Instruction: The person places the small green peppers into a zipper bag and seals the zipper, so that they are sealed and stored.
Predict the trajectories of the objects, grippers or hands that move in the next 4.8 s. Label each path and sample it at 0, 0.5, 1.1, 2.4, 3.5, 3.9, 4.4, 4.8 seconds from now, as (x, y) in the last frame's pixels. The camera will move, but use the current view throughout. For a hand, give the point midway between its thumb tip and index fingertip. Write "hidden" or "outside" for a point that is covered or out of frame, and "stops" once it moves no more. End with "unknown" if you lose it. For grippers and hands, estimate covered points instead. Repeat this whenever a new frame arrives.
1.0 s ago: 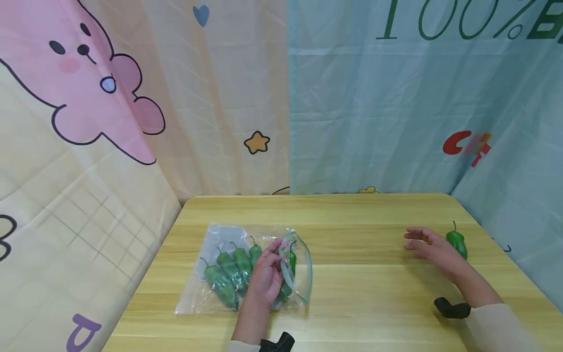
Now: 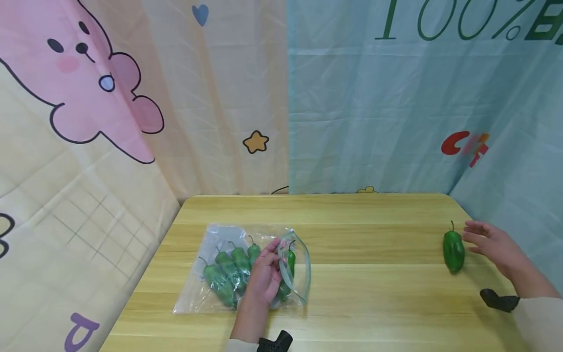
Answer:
small green pepper: (453, 250) (454, 251) (456, 253) (452, 252) (435, 246) (424, 242) (406, 241) (397, 241)
right hand: (465, 230) (462, 236) (459, 241) (452, 241) (435, 238) (425, 234) (408, 231) (399, 230)

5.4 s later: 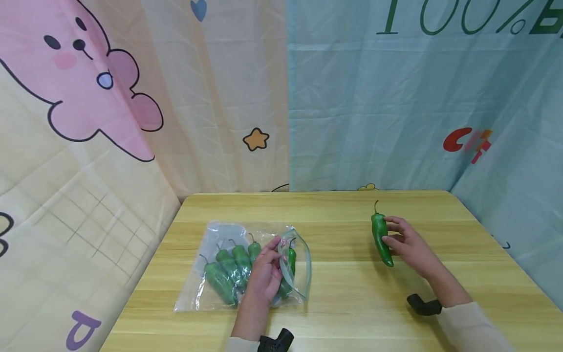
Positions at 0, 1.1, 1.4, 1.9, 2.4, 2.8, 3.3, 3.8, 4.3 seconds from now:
small green pepper: (381, 239) (346, 248) (334, 252) (318, 264) (312, 272) (306, 270) (302, 269) (297, 269) (292, 266)
right hand: (384, 228) (345, 239) (332, 244) (314, 255) (305, 263) (299, 261) (296, 260) (295, 262) (294, 257)

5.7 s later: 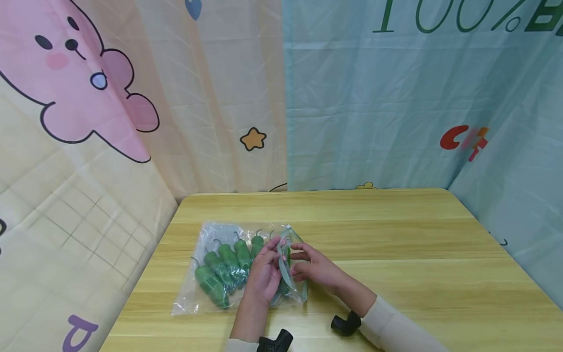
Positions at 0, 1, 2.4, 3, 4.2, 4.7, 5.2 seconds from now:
left hand: (279, 246) (279, 246) (302, 257) (315, 271) (299, 218) (300, 225) (299, 224)
right hand: (289, 259) (310, 232) (298, 229) (302, 225) (306, 228) stops

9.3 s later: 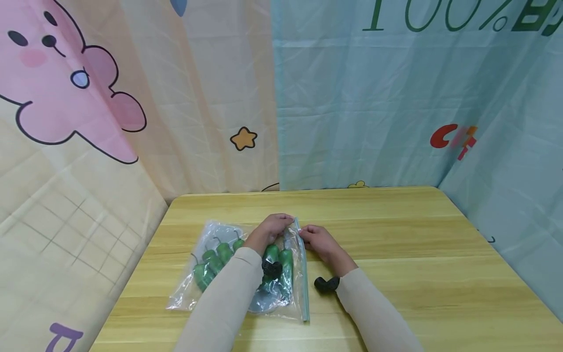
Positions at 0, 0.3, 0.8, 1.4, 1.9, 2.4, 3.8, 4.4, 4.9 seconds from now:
right hand: (296, 235) (296, 236) (297, 238) (297, 240) (298, 240) (299, 243) (299, 247) stops

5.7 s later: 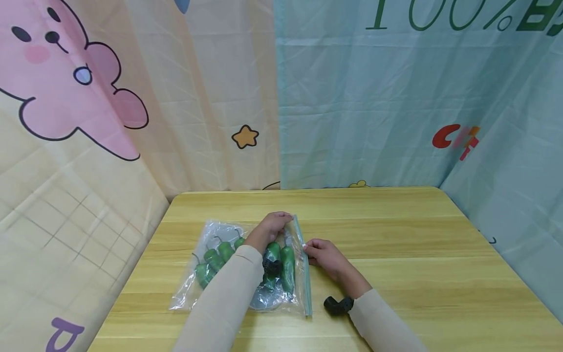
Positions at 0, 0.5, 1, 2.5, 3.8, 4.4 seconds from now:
right hand: (301, 251) (301, 252) (302, 254) (302, 259) (304, 264) (305, 266)

